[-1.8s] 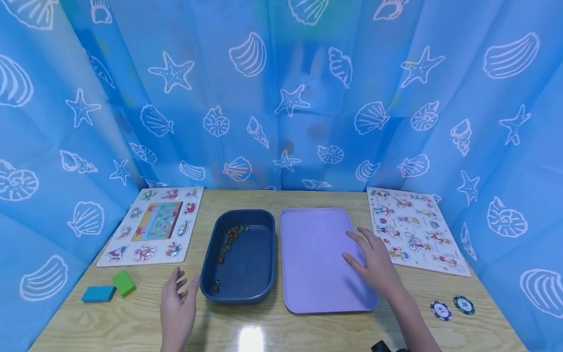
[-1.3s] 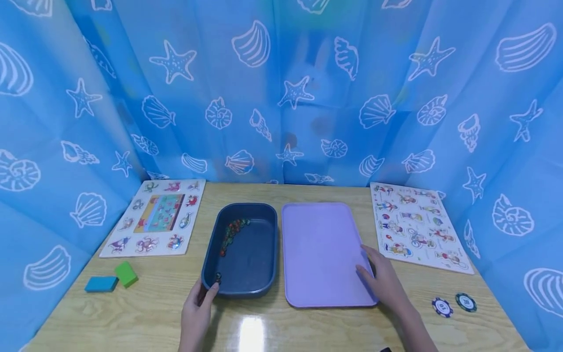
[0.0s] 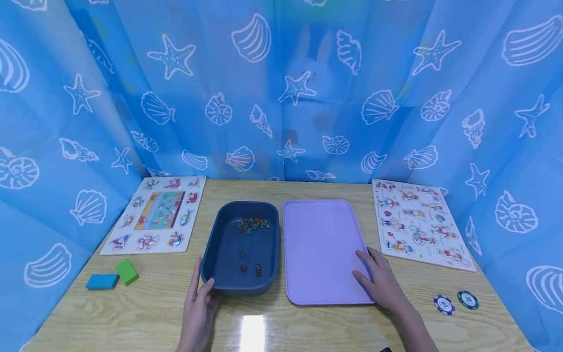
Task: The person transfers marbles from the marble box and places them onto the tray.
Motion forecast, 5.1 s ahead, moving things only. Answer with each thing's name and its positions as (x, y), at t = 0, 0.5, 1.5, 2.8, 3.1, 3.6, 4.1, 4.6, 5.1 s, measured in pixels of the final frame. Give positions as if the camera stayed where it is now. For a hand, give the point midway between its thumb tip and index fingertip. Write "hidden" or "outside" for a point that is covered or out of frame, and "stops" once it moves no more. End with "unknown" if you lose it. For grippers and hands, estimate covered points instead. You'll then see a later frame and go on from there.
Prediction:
green glass marble: hidden hidden hidden hidden hidden (232, 224) (224, 219) (287, 204) (300, 226)
right hand: (356, 257) (356, 257) (256, 218) (246, 227) (247, 227) (248, 226) (246, 220) (298, 205) (308, 223)

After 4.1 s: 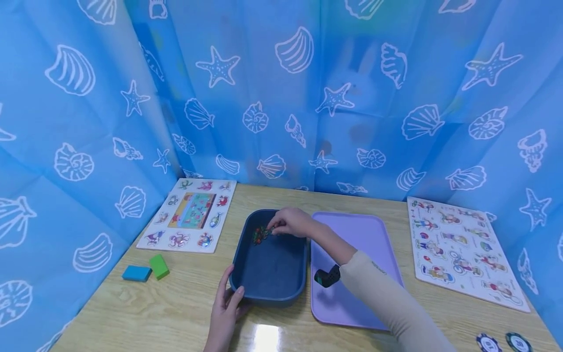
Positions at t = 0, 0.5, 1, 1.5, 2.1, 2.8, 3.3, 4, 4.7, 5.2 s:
green glass marble: (268, 230) (328, 218) (335, 238) (335, 240) hidden hidden (388, 250) stops
red glass marble: hidden hidden hidden hidden hidden hidden hidden (257, 239) (263, 227) (321, 231)
right hand: (275, 227) (329, 217) (337, 236) (336, 237) (327, 227) (265, 218) (260, 234) (264, 238) (269, 225) (322, 229)

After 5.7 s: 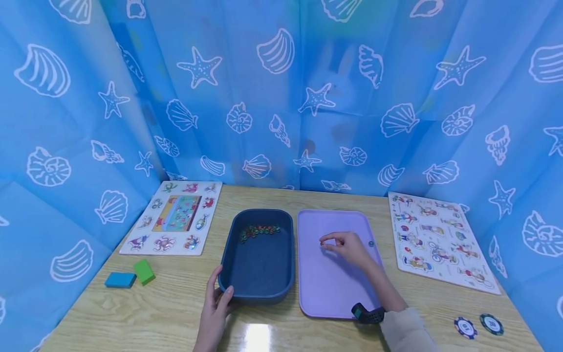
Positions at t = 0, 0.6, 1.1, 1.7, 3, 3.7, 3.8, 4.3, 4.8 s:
red glass marble: (322, 243) (321, 245) (370, 252) stops
dark multicolored glass marble: hidden hidden hidden hidden (242, 239) (298, 229) (311, 235) (319, 247) (316, 245)
right hand: (324, 241) (322, 243) (311, 226) (256, 221) (247, 237) (300, 228) (312, 233) (321, 244) (318, 243)

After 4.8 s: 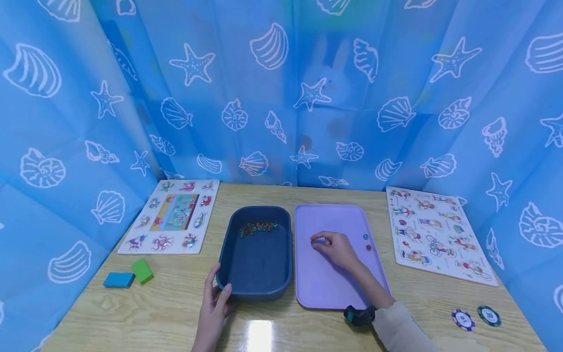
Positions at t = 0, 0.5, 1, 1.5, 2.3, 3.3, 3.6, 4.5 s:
green glass marble: hidden hidden hidden hidden (240, 234) (307, 229) (318, 241) (320, 246)
right hand: (316, 239) (313, 228) (262, 213) (245, 224) (246, 232) (308, 227) (320, 238) (316, 227)

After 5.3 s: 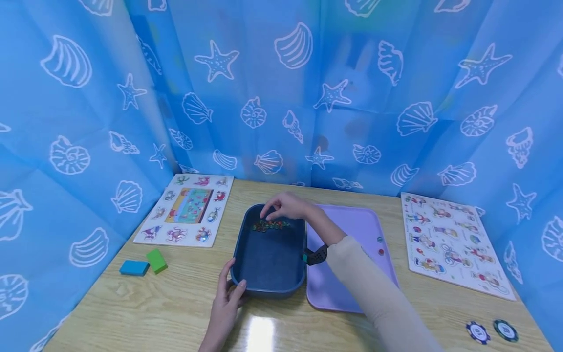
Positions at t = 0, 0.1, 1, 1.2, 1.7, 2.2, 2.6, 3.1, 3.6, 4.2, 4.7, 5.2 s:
dark glass marble: hidden hidden (262, 228) (262, 228) (282, 218) (331, 239) (339, 254) (344, 258) stops
right hand: (269, 215) (267, 219) (269, 227) (268, 226) (286, 216) (333, 239) (340, 251) (339, 241) (289, 214) (266, 219) (267, 223) (268, 224)

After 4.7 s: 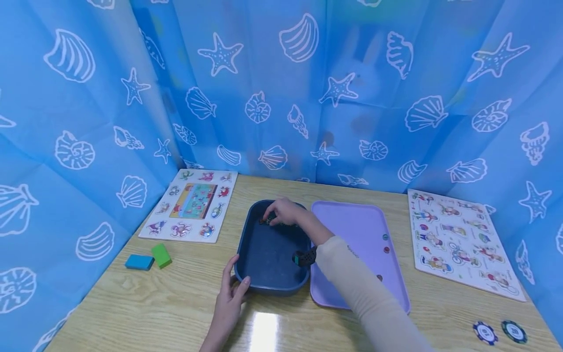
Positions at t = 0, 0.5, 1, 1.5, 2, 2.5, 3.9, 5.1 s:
green glass marble: hidden (267, 222) (273, 214) (323, 225) (344, 253) (343, 254) hidden hidden
dark green glass marble: hidden hidden hidden hidden hidden hidden (258, 225) (284, 218)
right hand: (271, 220) (272, 221) (278, 213) (325, 224) (346, 249) (345, 248) (263, 222) (290, 216)

